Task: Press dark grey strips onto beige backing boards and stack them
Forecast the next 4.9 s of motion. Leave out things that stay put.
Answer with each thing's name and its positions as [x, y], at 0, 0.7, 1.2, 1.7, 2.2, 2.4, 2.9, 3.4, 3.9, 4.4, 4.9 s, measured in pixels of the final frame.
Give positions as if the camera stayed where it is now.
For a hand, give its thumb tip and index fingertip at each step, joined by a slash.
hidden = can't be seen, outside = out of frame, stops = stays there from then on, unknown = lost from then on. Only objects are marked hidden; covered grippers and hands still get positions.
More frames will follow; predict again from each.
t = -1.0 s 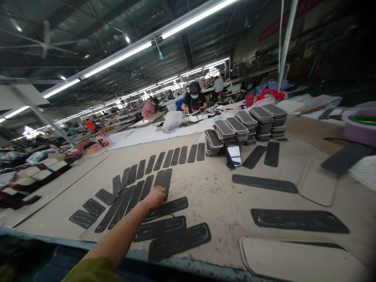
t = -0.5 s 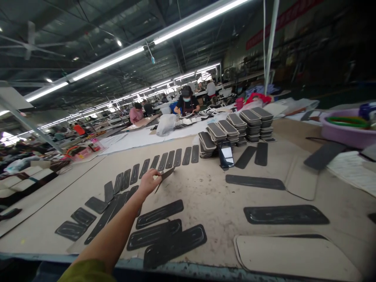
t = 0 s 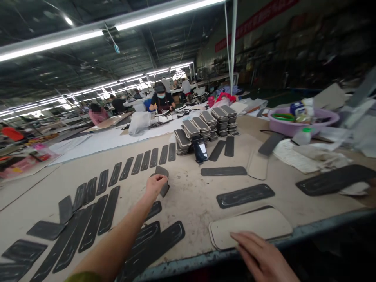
dark grey strip: [162, 173] [185, 173] [187, 158] [208, 198] [245, 229] [245, 230] [247, 229] [247, 229] [248, 228] [245, 228] [245, 227]
dark grey strip: [164, 188] [179, 185] [182, 188] stops
left hand: [167, 178]/[166, 179] [193, 182]/[193, 184] [179, 160]/[176, 160] [186, 195]/[185, 188] [217, 227]/[211, 233] [218, 228]/[211, 235] [220, 228]/[214, 234] [215, 229]/[210, 226] [215, 235]/[213, 226] [216, 233]/[213, 227] [217, 236]/[222, 230]
right hand: [235, 245]/[221, 231] [197, 213]/[193, 207] [198, 200]/[194, 197] [241, 183]/[237, 186] [287, 217]/[286, 214] [286, 219]/[286, 217] [285, 218]/[283, 220] stops

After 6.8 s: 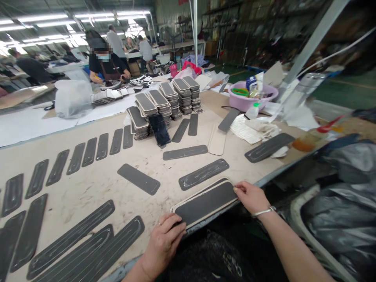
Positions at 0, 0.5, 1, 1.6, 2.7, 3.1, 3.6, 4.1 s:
dark grey strip: [205, 203] [206, 204] [206, 206] [204, 205] [207, 206] [211, 204] [215, 205] [220, 206]
small stack of beige backing boards: [205, 204] [205, 204] [205, 204] [205, 204] [205, 204] [205, 204] [208, 208] [211, 211]
left hand: [182, 230]/[188, 225] [182, 229]/[188, 226] [182, 230]/[188, 227] [183, 229]/[188, 227] [181, 232]/[186, 227] [188, 213]/[186, 196] [197, 221]/[189, 199] [196, 217]/[191, 198]
right hand: [236, 188]/[235, 190] [237, 188]/[235, 188] [242, 186]/[237, 186] [199, 223]/[196, 197] [225, 199]/[227, 181] [225, 198]/[228, 179] [247, 216]/[250, 201] [233, 225]/[228, 219]

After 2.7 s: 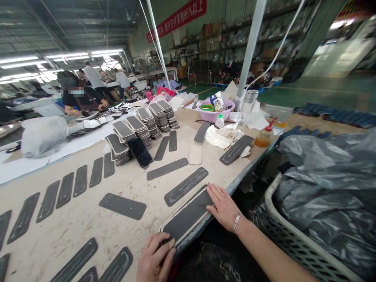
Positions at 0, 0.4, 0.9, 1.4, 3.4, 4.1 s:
dark grey strip: [187, 215] [190, 211] [193, 208] [196, 208] [123, 204] [108, 143]
small stack of beige backing boards: [188, 218] [188, 218] [191, 217] [194, 218] [128, 203] [111, 146]
left hand: [169, 251]/[174, 243] [174, 228]/[171, 212] [183, 234]/[175, 214] [182, 230]/[176, 213] [118, 198]/[124, 188] [103, 136]/[104, 137]
right hand: [207, 205]/[207, 188] [206, 204]/[207, 186] [226, 215]/[228, 201] [215, 228]/[213, 224] unknown

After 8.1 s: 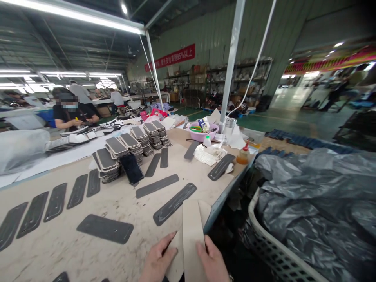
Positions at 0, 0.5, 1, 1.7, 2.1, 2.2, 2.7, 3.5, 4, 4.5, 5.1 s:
dark grey strip: [105, 229] [105, 229] [105, 229] [106, 229] [106, 227] [114, 223] [143, 244] [175, 236] stops
beige backing board: [179, 247] [177, 233] [176, 232] [175, 237] stops
beige backing board: [193, 239] [219, 187] [202, 163] stops
left hand: [176, 247]/[177, 234] [155, 245]/[160, 238] [154, 248]/[162, 240] [124, 242]/[125, 248] [116, 237]/[119, 239] [110, 236]/[110, 239] [101, 272]/[98, 260] [149, 263]/[144, 280] stops
right hand: [197, 241]/[194, 238] [217, 186]/[216, 182] [195, 183]/[199, 172] [192, 240]/[188, 221] [195, 239]/[191, 225] [190, 238]/[186, 228] [185, 218]/[182, 222] [204, 212]/[205, 219] stops

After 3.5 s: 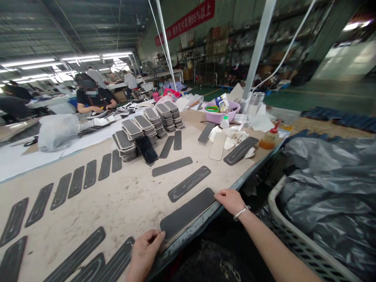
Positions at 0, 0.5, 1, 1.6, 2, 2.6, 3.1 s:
left hand: [164, 232]/[161, 243] [163, 234]/[163, 243] [163, 233]/[161, 244] [163, 232]/[162, 244] [161, 231]/[159, 236] [163, 224]/[164, 222] [163, 224]/[164, 223]

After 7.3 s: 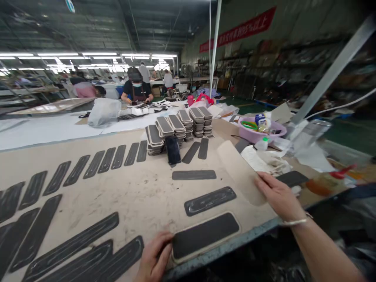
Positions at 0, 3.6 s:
beige backing board: [241, 172] outside
right hand: [254, 181]/[250, 177] [241, 226]/[227, 219]

